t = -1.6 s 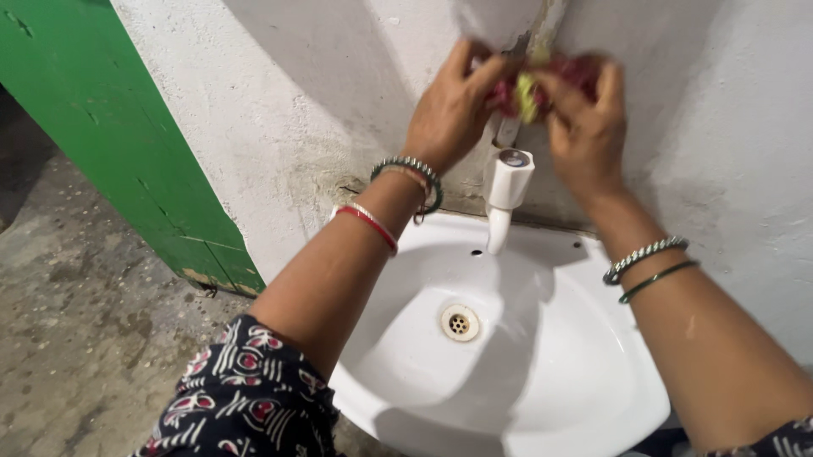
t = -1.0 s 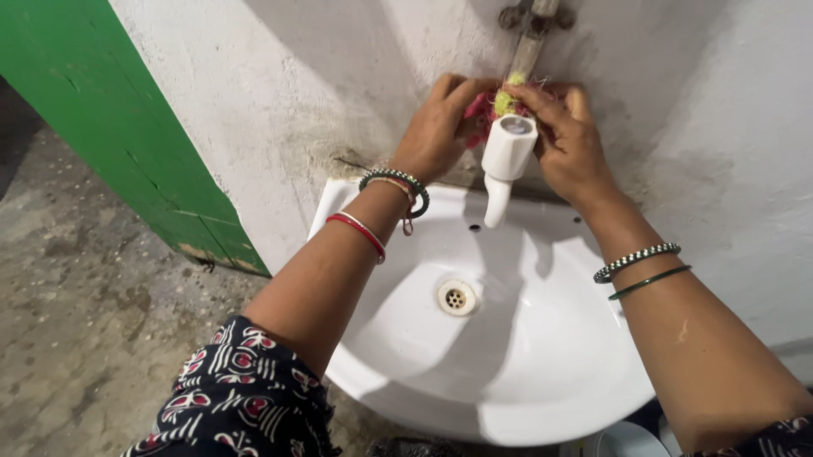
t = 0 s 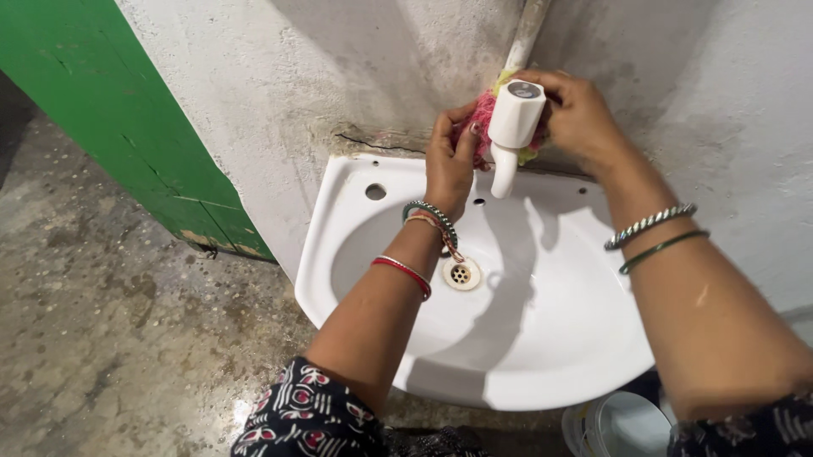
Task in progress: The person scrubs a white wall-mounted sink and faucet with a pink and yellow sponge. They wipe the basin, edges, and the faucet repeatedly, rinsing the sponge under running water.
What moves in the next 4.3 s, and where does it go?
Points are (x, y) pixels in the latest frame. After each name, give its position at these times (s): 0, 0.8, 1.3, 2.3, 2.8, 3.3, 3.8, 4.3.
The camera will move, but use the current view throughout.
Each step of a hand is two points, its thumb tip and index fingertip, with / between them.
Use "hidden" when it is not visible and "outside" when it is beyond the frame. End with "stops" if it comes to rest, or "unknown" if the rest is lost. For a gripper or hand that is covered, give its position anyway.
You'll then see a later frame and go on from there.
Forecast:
pink and yellow scrubbing sponge: (498, 124) (495, 121) (489, 124) (515, 129) (496, 120) (495, 117) (514, 131) (494, 116)
left hand: (477, 128)/(480, 110) (469, 125)/(469, 111) (466, 136)/(465, 125) (487, 108)/(491, 93) (469, 136)/(474, 129) (466, 127)/(469, 133) (491, 96)/(485, 103) (469, 118)/(473, 125)
right hand: (538, 94)/(517, 76) (534, 107)/(517, 80) (528, 102)/(512, 82) (524, 119)/(503, 108) (538, 89)/(529, 96) (551, 68)/(505, 88) (536, 127)/(499, 116) (536, 90)/(511, 89)

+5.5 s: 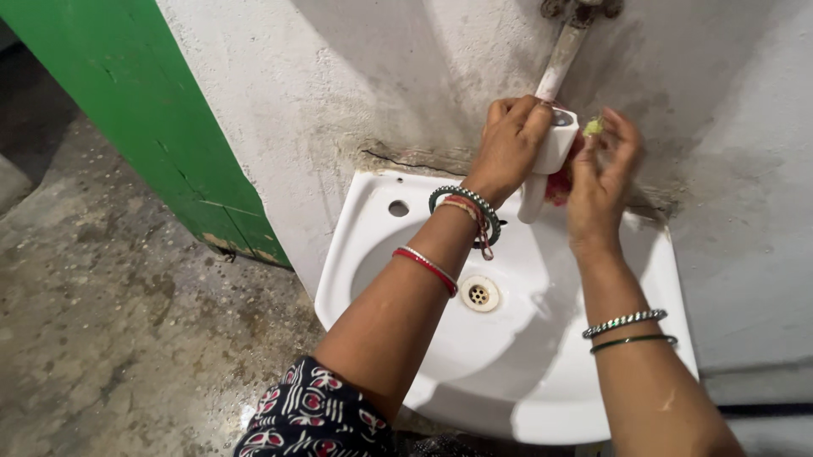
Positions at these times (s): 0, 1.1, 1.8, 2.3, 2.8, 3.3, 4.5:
pink and yellow scrubbing sponge: (569, 163) (556, 174) (539, 197) (536, 194) (529, 206) (543, 208) (554, 116)
left hand: (543, 109)/(548, 108) (576, 123)/(561, 115) (574, 119)/(557, 113) (572, 120)/(555, 112) (579, 122)/(548, 114) (566, 113)/(566, 107) (534, 104)/(556, 113)
right hand: (588, 136)/(603, 114) (481, 193)/(593, 166) (516, 181)/(513, 175) (504, 189)/(515, 178) (516, 190)/(509, 190) (550, 215)/(525, 207) (561, 71)/(557, 67)

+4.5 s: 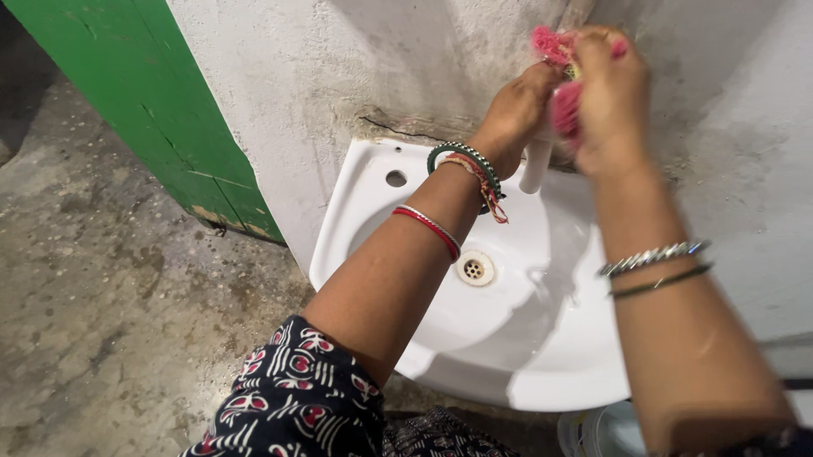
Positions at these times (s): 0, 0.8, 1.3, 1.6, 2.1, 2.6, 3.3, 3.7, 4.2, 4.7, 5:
pink and yellow scrubbing sponge: (572, 76) (580, 72) (587, 79) (583, 118) (557, 150) (544, 171) (489, 196) (560, 66) (552, 77) (536, 109) (543, 122)
left hand: (549, 66)/(572, 77) (547, 72)/(569, 62) (546, 69)/(566, 60) (549, 70)/(577, 70) (541, 74)/(570, 69) (541, 75)/(577, 82) (444, 183)/(492, 174) (583, 56)/(546, 38) (550, 96)/(534, 61) (521, 89)/(510, 95) (559, 150)/(525, 103)
right hand: (584, 25)/(579, 22) (632, 56)/(616, 30) (604, 84)/(600, 55) (606, 122)/(611, 90) (580, 157)/(580, 135) (566, 161)/(567, 147) (540, 195)/(541, 185) (523, 173)/(543, 113) (625, 117)/(556, 104) (638, 117)/(543, 97) (640, 109)/(533, 91)

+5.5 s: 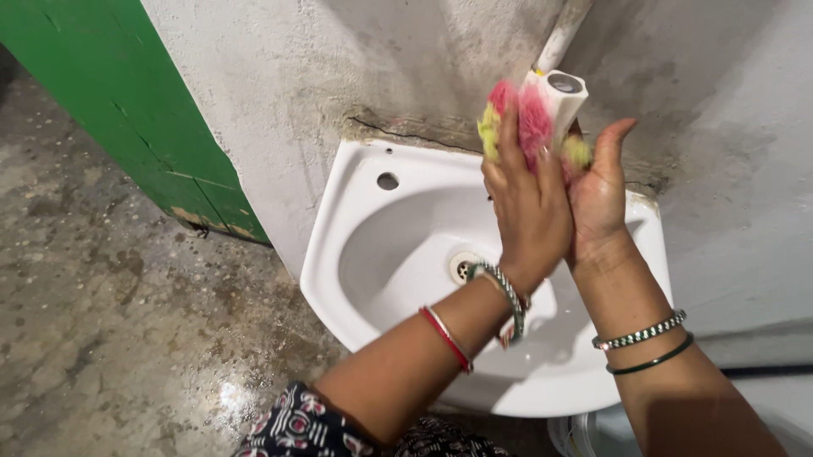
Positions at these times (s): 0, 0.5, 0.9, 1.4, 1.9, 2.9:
pink and yellow scrubbing sponge: (523, 124) (523, 111) (536, 99) (540, 84) (517, 122) (605, 119)
left hand: (545, 145)/(508, 106) (556, 129)/(513, 86) (563, 118)/(518, 83) (564, 83)/(536, 51) (509, 124)/(493, 120) (493, 116)/(494, 100)
right hand: (640, 116)/(537, 97) (630, 116)/(522, 104) (631, 112)/(534, 97) (630, 118)/(530, 101) (612, 108)/(517, 100) (626, 122)/(634, 99)

